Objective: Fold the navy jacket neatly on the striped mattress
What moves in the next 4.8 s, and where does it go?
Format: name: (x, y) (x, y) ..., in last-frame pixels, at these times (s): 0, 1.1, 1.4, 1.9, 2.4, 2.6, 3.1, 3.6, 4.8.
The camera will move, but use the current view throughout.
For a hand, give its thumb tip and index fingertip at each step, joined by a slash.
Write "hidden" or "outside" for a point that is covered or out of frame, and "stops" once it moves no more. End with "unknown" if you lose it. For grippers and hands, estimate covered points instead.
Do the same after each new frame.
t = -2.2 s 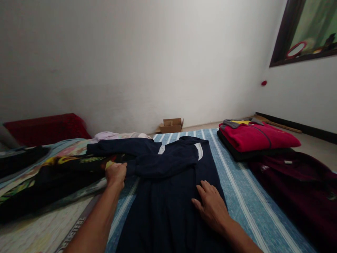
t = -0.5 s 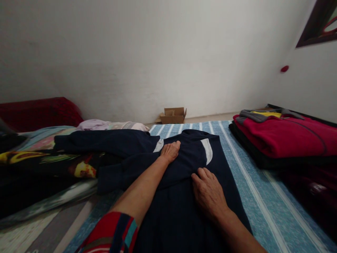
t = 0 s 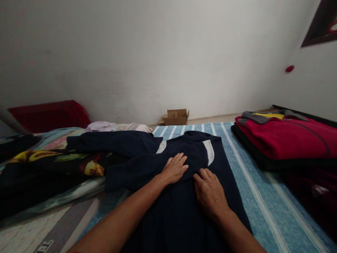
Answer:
navy jacket: (183, 183) (182, 182) (182, 182) (181, 186) (182, 191) (183, 192) (183, 195) stops
left hand: (188, 167)/(187, 158) (205, 161)/(199, 152) (201, 163)/(194, 154) (186, 172)/(179, 161) (172, 177)/(173, 165) (172, 176)/(175, 166) (182, 185)/(185, 175) (182, 169)/(183, 173) (195, 169)/(191, 170)
right hand: (198, 181)/(194, 182) (198, 182)/(193, 180) (198, 182)/(193, 181) (197, 182)/(195, 183) (198, 182)/(195, 183) (198, 182)/(195, 183) (204, 178)/(200, 178) (205, 178)/(202, 168) (204, 175)/(204, 175)

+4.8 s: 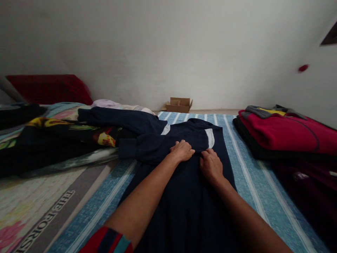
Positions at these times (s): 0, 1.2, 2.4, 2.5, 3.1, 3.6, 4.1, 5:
left hand: (195, 151)/(190, 152) (189, 157)/(191, 155) (186, 161)/(188, 156) (186, 163)/(188, 157) (187, 161)/(189, 159) (194, 160)/(189, 160) (195, 158)/(190, 158) (143, 139)/(141, 135)
right hand: (202, 157)/(201, 158) (207, 158)/(204, 159) (208, 160)/(205, 158) (208, 160)/(205, 158) (202, 159)/(201, 158) (206, 161)/(202, 160) (201, 160)/(202, 162) (199, 159)/(199, 160)

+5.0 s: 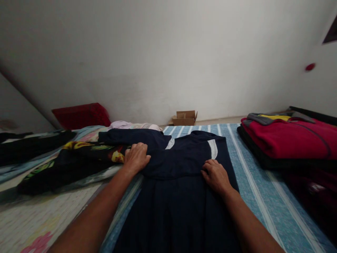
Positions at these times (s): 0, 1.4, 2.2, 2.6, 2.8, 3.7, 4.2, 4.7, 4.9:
navy jacket: (182, 183) (181, 181) (184, 177) (184, 177) (183, 177) (184, 183) (185, 189) (186, 193) (187, 195)
left hand: (150, 154)/(148, 150) (163, 149)/(163, 151) (230, 222)/(229, 213) (245, 224)/(239, 222) (242, 228)/(238, 231) unknown
right hand: (203, 171)/(203, 172) (203, 170)/(203, 171) (210, 155)/(209, 165) (211, 163)/(212, 166) (215, 166)/(211, 157) (217, 167)/(211, 160) stops

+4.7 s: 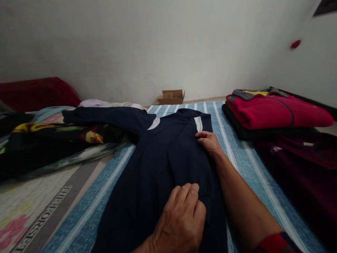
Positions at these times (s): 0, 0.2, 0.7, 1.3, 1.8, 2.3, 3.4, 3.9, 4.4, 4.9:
navy jacket: (168, 167) (169, 168) (169, 168) (168, 162) (170, 160) (171, 157) (172, 166) (172, 169) (175, 172) (176, 172)
left hand: (201, 215)/(202, 208) (206, 226)/(202, 208) (208, 209)/(200, 174) (219, 202)/(205, 168) (188, 139)/(189, 133) (195, 128)/(194, 123) (198, 159)/(190, 145) (205, 178)/(195, 158) (215, 188)/(202, 169) (225, 205)/(209, 177)

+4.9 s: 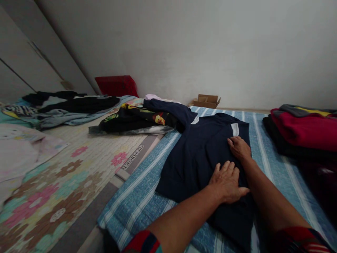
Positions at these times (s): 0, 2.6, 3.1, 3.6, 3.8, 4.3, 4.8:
navy jacket: (208, 158) (197, 145) (202, 144) (212, 144) (217, 147) (219, 150) (220, 155)
right hand: (228, 140)/(228, 141) (158, 113)/(158, 111) (160, 100)/(163, 99) (226, 86)/(224, 81) (253, 104)/(252, 98) (262, 119)/(266, 111) (263, 132)/(268, 126)

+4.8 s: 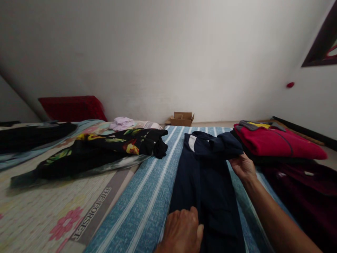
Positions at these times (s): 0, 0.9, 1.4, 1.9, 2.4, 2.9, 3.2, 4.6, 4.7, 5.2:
navy jacket: (205, 181) (208, 187) (207, 187) (208, 190) (209, 186) stops
left hand: (197, 227)/(195, 223) outside/(197, 230) outside/(193, 239) outside/(193, 242) outside/(183, 244) outside outside (194, 252)/(196, 249) stops
right hand: (236, 150)/(238, 143) (234, 166)/(239, 156) (247, 165)/(239, 165) (219, 179)/(220, 183) (208, 233)/(193, 235) (210, 233)/(198, 236) (208, 247)/outside (212, 194)/(200, 188) (211, 192)/(199, 186) (210, 185)/(205, 186)

